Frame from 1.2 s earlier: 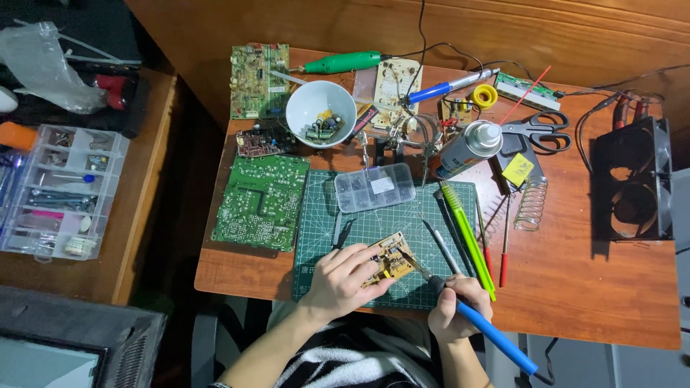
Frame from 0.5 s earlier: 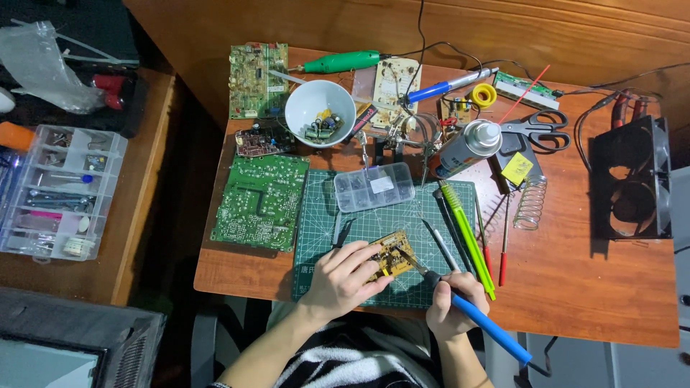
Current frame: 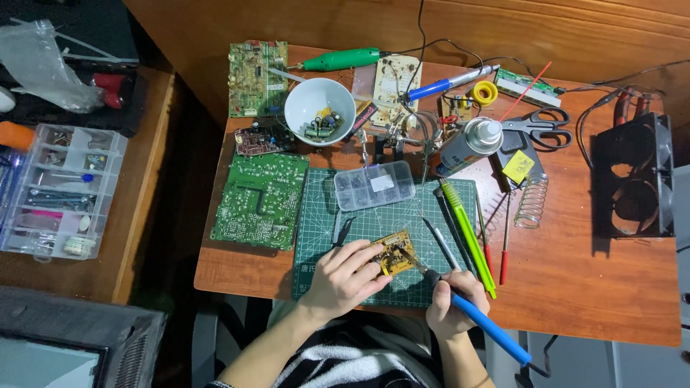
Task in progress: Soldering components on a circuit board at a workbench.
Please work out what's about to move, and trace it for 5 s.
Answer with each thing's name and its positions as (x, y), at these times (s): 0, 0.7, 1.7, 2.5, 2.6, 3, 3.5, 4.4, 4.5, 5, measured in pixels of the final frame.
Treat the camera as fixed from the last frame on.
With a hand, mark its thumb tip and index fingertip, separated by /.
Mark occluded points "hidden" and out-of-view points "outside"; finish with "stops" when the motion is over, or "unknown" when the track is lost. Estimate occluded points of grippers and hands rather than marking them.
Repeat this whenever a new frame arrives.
right hand: (444, 284)/(445, 282) (442, 287)/(444, 283) (450, 289)/(451, 286) (452, 298)/(456, 291) (454, 296)/(457, 290) (450, 294)/(453, 290) (448, 296)/(451, 291) (453, 294)/(456, 289) (456, 295)/(460, 289) (459, 289)/(461, 286)

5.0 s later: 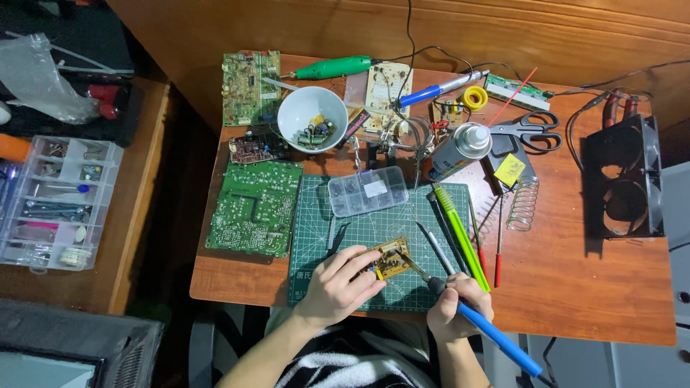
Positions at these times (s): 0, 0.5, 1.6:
right hand: (452, 293)/(455, 290) (440, 288)/(441, 288) (442, 285)/(442, 288)

